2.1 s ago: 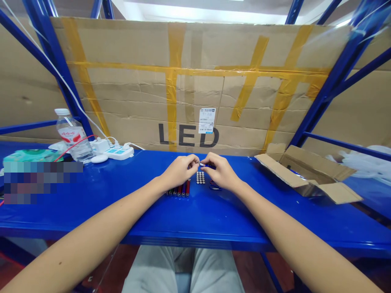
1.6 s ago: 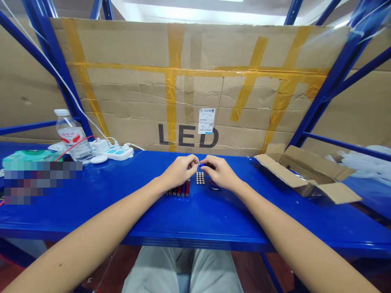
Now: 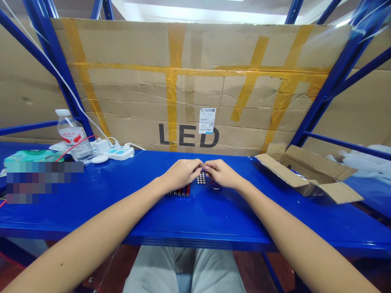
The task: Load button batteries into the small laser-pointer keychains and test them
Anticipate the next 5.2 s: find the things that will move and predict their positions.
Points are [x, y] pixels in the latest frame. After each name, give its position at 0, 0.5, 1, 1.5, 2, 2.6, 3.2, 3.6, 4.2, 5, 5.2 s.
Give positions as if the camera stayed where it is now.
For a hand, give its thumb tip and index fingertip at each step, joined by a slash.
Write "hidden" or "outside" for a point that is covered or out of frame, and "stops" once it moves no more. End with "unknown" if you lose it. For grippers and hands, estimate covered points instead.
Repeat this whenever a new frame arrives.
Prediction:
blue laser pointer: [203, 167] [207, 163] [206, 168] [203, 158] [206, 163] [206, 164] [204, 167] [204, 169] [207, 172] stops
left hand: [199, 169]/[202, 170] [208, 174]/[209, 153] [207, 175]/[210, 156] [199, 159]/[206, 157] [200, 162]/[200, 164] [201, 163]/[200, 166] [200, 166]/[201, 168] [201, 169]/[203, 171] [203, 171]/[206, 175] [202, 166]/[206, 166] [202, 168]/[207, 163]
right hand: [204, 167]/[209, 176] [204, 156]/[205, 160] [201, 157]/[203, 160] [202, 159]/[205, 158] [205, 164]/[206, 163] [204, 165]/[204, 162] [203, 169]/[204, 170] [203, 168]/[207, 176] [204, 170]/[206, 177] [205, 165]/[208, 172] [204, 163]/[204, 168]

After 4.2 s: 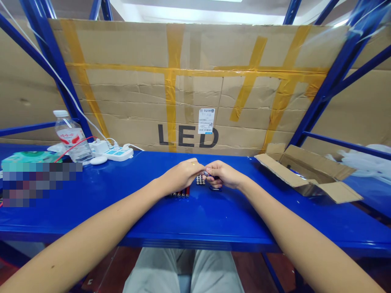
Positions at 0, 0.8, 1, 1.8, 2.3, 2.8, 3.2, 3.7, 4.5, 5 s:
blue laser pointer: [206, 173] [207, 170] [207, 170] [199, 164] [199, 161] [187, 151] [189, 158] [192, 161] stops
left hand: [202, 172]/[206, 175] [201, 167]/[205, 166] [201, 169]/[206, 163] [203, 173]/[199, 158] [204, 170]/[198, 153] [193, 155]/[190, 149] [200, 159]/[197, 161] [200, 162]/[197, 168] [202, 162]/[201, 168] [199, 163]/[199, 161]
right hand: [203, 171]/[205, 177] [204, 165]/[207, 172] [203, 164]/[204, 169] [209, 167]/[209, 168] [218, 192]/[216, 192] [208, 168]/[211, 167] [201, 163]/[205, 165] [203, 162]/[206, 165] [203, 165]/[209, 165] [208, 162]/[209, 166]

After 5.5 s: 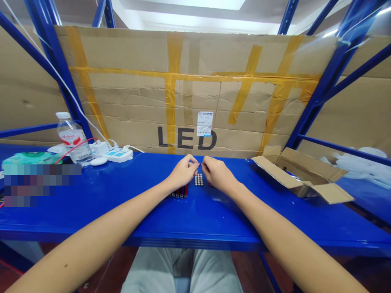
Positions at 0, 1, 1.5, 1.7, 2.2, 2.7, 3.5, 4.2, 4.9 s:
left hand: [199, 164]/[198, 165] [202, 168]/[200, 167] [203, 164]/[196, 165] [197, 158]/[195, 158] [199, 158]/[199, 160] [175, 141]/[192, 150] [176, 142]/[192, 151] [178, 143]/[193, 152] [179, 143]/[193, 153]
right hand: [204, 165]/[204, 169] [203, 169]/[199, 165] [199, 172]/[199, 170] [202, 165]/[202, 168] [198, 167]/[198, 170] [200, 168]/[199, 173] [204, 166]/[203, 171] stops

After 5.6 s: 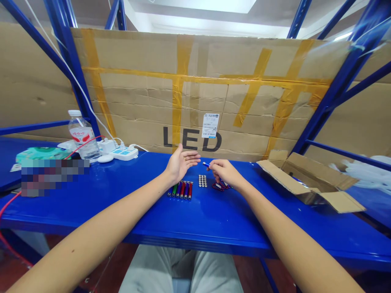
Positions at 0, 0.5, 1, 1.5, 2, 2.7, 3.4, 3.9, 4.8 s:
blue laser pointer: [206, 165] [206, 166] [206, 167] [205, 168] [206, 167] [203, 167] [203, 172] stops
left hand: [180, 143]/[198, 153] [181, 143]/[198, 152] [181, 142]/[198, 152] [181, 142]/[198, 152] [192, 149]/[198, 155] [198, 167]/[199, 167] [196, 172]/[198, 172] [197, 173]/[198, 172] [192, 179]/[192, 182]
right hand: [211, 168]/[208, 171] [211, 167]/[210, 173] [209, 168]/[209, 174] [208, 168]/[208, 174] [208, 167]/[207, 174] [207, 168]/[204, 166] [208, 173]/[204, 172] [211, 173]/[205, 173] [200, 191]/[192, 199]

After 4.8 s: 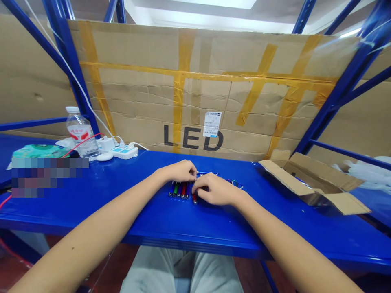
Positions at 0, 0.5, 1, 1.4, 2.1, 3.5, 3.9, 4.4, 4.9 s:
red laser pointer: [195, 196] [211, 203] [218, 166] [219, 165] [219, 165] [213, 168] stops
silver button battery: [202, 186] [202, 186] [202, 186] [202, 185] [199, 186] [210, 166] hidden hidden hidden
silver button battery: hidden hidden hidden hidden [202, 187] [202, 187] [202, 187] [201, 186] [210, 168]
left hand: [193, 179]/[193, 182] [189, 173]/[189, 175] [202, 181]/[201, 183] [202, 185]/[202, 187] [196, 182]/[198, 187] [205, 168]/[210, 165] [200, 186]/[199, 186] [199, 187]/[199, 189] [209, 168]/[211, 168]
right hand: [202, 192]/[194, 199] [215, 208]/[209, 201] [219, 171]/[218, 168] [219, 170]/[218, 167] [219, 170]/[218, 168] [214, 172]/[209, 170] [218, 171]/[211, 171] [218, 172]/[210, 171] [211, 175]/[207, 174]

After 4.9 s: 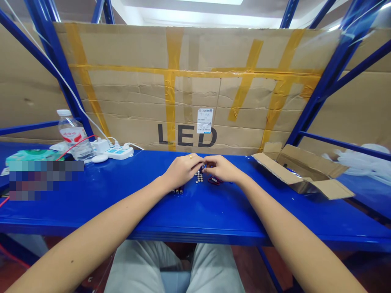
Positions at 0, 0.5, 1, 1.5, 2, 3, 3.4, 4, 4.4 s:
silver button battery: [197, 181] [197, 181] [196, 180] [196, 179] [201, 163] hidden hidden hidden hidden
left hand: [201, 163]/[204, 163] [197, 166]/[199, 167] [194, 180]/[194, 183] [193, 183]/[193, 185] [201, 166]/[204, 165] [194, 161]/[196, 163] [196, 163]/[197, 163] stops

